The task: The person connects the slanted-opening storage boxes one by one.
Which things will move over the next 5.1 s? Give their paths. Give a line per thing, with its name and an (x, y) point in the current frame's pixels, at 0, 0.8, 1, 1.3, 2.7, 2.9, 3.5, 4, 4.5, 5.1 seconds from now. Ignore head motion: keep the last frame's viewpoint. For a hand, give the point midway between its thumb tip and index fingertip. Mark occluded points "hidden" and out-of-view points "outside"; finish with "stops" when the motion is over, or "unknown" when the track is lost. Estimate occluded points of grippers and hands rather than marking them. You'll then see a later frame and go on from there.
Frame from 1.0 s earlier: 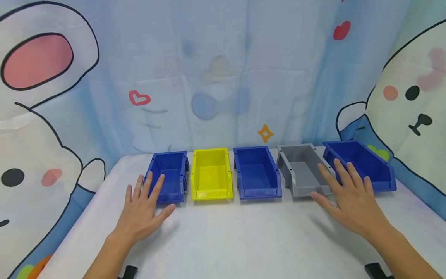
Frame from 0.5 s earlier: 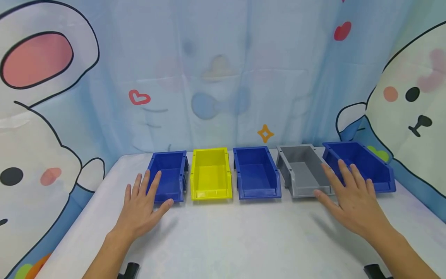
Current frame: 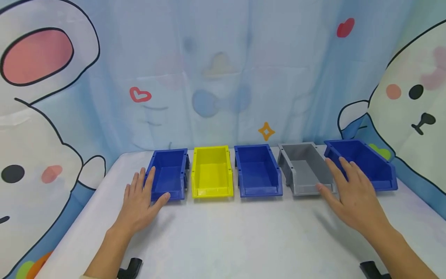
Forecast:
right hand: (330, 170) (315, 168) (308, 168) (297, 169) (256, 165) (251, 165) (238, 168) (232, 171) (233, 171) (238, 170)

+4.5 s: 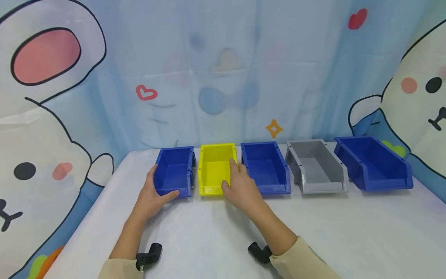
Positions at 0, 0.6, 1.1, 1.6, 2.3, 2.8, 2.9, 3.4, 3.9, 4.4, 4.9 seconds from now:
right hand: (240, 169) (244, 168) (244, 167) (245, 164) (244, 162) (243, 162) (243, 163) (241, 159) (238, 159) (236, 156) (212, 161)

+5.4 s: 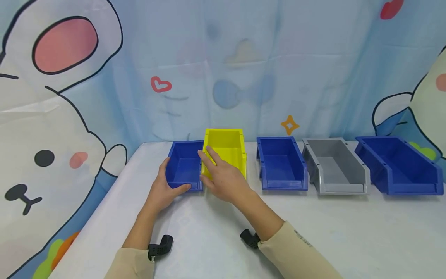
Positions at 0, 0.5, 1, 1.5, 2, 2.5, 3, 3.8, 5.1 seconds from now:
yellow storage bin: (224, 155) (224, 155) (224, 156) (224, 156) (224, 157) (224, 160) (224, 162) (224, 166) (224, 167)
right hand: (213, 162) (212, 163) (211, 165) (212, 166) (212, 166) (212, 169) (213, 170) (216, 175) (220, 169)

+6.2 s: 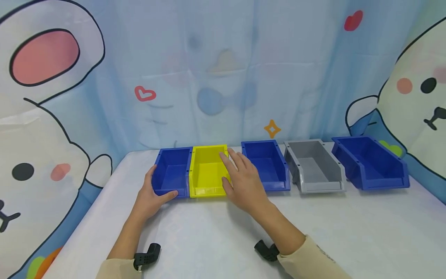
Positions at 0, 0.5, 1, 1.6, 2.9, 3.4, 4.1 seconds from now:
right hand: (234, 165) (251, 162) (267, 160) (283, 160) (295, 167) (296, 167) (296, 164)

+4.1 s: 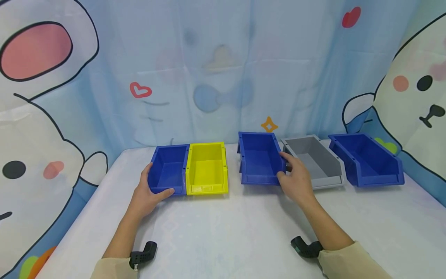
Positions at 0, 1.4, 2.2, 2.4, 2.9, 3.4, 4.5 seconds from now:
blue storage bin: (261, 159) (250, 155) stops
right hand: (292, 161) (283, 160) (279, 156) (279, 156) (276, 154) (260, 152) (237, 162)

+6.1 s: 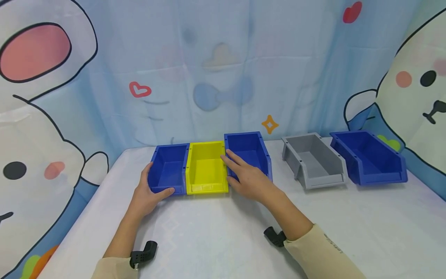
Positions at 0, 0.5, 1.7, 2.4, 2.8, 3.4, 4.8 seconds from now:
right hand: (236, 166) (237, 167) (237, 167) (237, 167) (237, 171) (238, 172) (259, 155)

